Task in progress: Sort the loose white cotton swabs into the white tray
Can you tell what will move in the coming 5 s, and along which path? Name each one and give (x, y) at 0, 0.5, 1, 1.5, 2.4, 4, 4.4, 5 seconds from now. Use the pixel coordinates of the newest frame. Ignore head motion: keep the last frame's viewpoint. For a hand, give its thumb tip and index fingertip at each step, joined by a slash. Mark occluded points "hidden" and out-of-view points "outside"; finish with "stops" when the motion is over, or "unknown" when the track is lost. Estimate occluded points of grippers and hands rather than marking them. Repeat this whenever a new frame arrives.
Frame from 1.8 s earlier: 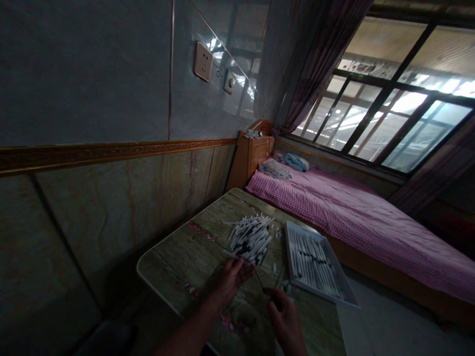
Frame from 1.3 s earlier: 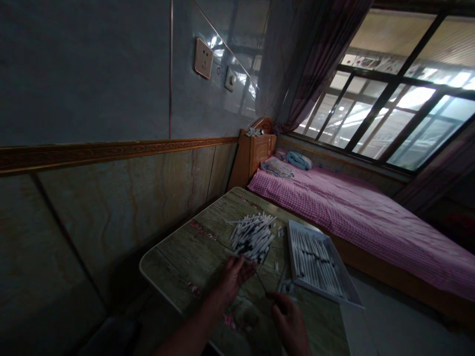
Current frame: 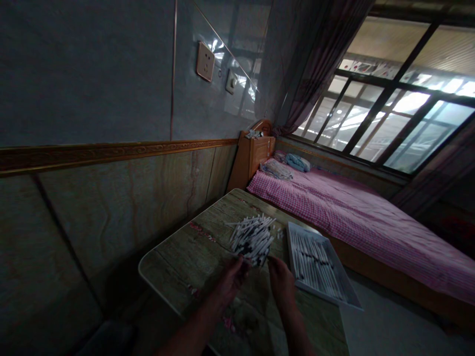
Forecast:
white tube-shaped stick: (241, 258) (243, 260) (245, 263) (249, 267) (248, 266) (249, 269) (269, 274) (299, 280)
left hand: (245, 257)/(244, 260) (247, 260)/(245, 261) (251, 263)/(247, 263) (256, 268)/(251, 266) (258, 270)/(252, 267) (262, 279)/(256, 276) (265, 285)/(263, 277) (281, 268)/(279, 260)
right hand: (270, 261)/(266, 258) (263, 261)/(257, 264) (268, 277)/(264, 277) (264, 282)/(262, 280) (264, 285)/(261, 280) (263, 286)/(257, 288) unknown

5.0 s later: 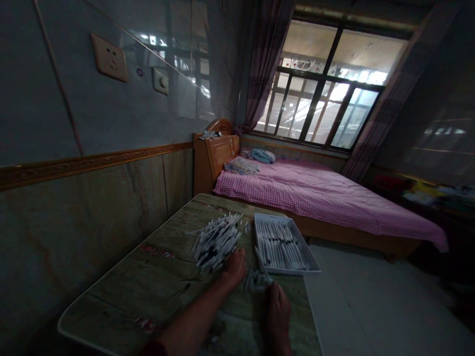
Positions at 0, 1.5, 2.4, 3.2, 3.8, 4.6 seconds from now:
white tube-shaped stick: (263, 267) (238, 282) (236, 286) (283, 251) hidden hidden
left hand: (248, 261)/(247, 254) (221, 277)/(222, 274) (223, 276)/(221, 277) (220, 269)/(220, 265) (222, 270)/(222, 268) (198, 283)/(199, 263)
right hand: (275, 284)/(269, 295) (256, 293)/(253, 289) (250, 297)/(247, 304) (284, 255)/(283, 259) (280, 261)/(279, 264) (244, 292)/(247, 275)

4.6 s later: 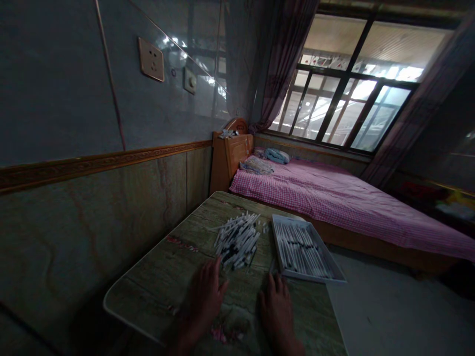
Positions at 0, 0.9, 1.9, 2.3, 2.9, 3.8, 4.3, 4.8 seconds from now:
white tube-shaped stick: hidden hidden (233, 233) (230, 233) (231, 239) (241, 240) stops
left hand: (222, 278)/(222, 259) (248, 265)/(247, 259) (235, 237)/(234, 235) (235, 237)/(233, 233) (239, 242)/(237, 241) (242, 241)/(240, 240) (245, 242)/(243, 239) (248, 242)/(245, 241)
right hand: (265, 293)/(267, 275) (263, 270)/(260, 264) (253, 260)/(250, 263) (253, 259)/(247, 259) (266, 252)/(267, 250) (257, 264)/(252, 259) (250, 261)/(247, 260) (252, 260)/(248, 260)

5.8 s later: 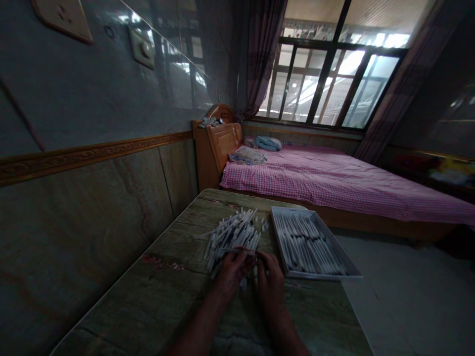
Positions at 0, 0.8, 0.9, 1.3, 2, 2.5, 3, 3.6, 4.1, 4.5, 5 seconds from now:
left hand: (246, 252)/(244, 250) (250, 255)/(247, 253) (250, 255)/(246, 253) (253, 256)/(248, 255) (257, 259)/(251, 258) (259, 261)/(253, 260) (259, 261)/(253, 260) (259, 260)/(253, 259) (259, 260)/(253, 260) (259, 262)/(254, 260) (253, 255)/(250, 257)
right hand: (260, 261)/(256, 254) (260, 259)/(258, 256) (259, 259)/(257, 256) (260, 261)/(257, 266) (263, 262)/(258, 269) (262, 262)/(259, 272) (263, 263)/(257, 275) stops

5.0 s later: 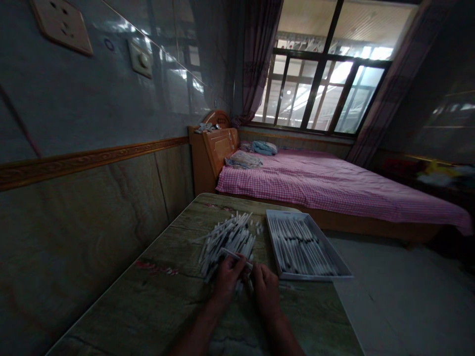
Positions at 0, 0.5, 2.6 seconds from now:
white tube-shaped stick: (237, 257) (238, 258) (292, 230)
left hand: (247, 257)/(244, 259) (249, 259)/(246, 261) (255, 280)/(262, 276)
right hand: (256, 263)/(252, 280) (257, 261)/(255, 281) (288, 228)/(285, 235)

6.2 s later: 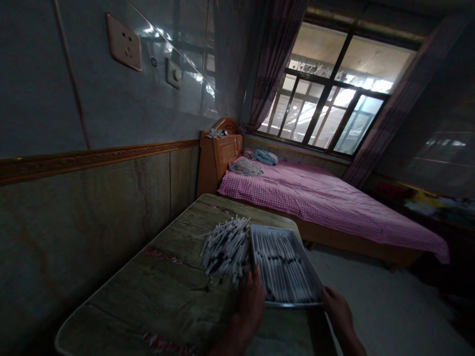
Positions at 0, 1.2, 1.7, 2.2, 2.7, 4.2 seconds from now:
white tube-shaped stick: hidden (225, 245) (220, 248) (215, 255) (213, 255) (213, 260)
left hand: (257, 288)/(258, 267) (227, 262)/(229, 260) (223, 264)/(223, 258) (229, 270)/(227, 267) (223, 265)/(225, 265) (216, 260)/(212, 260)
right hand: (322, 287)/(315, 292) (257, 290)/(250, 281) (249, 265)/(248, 262) unknown

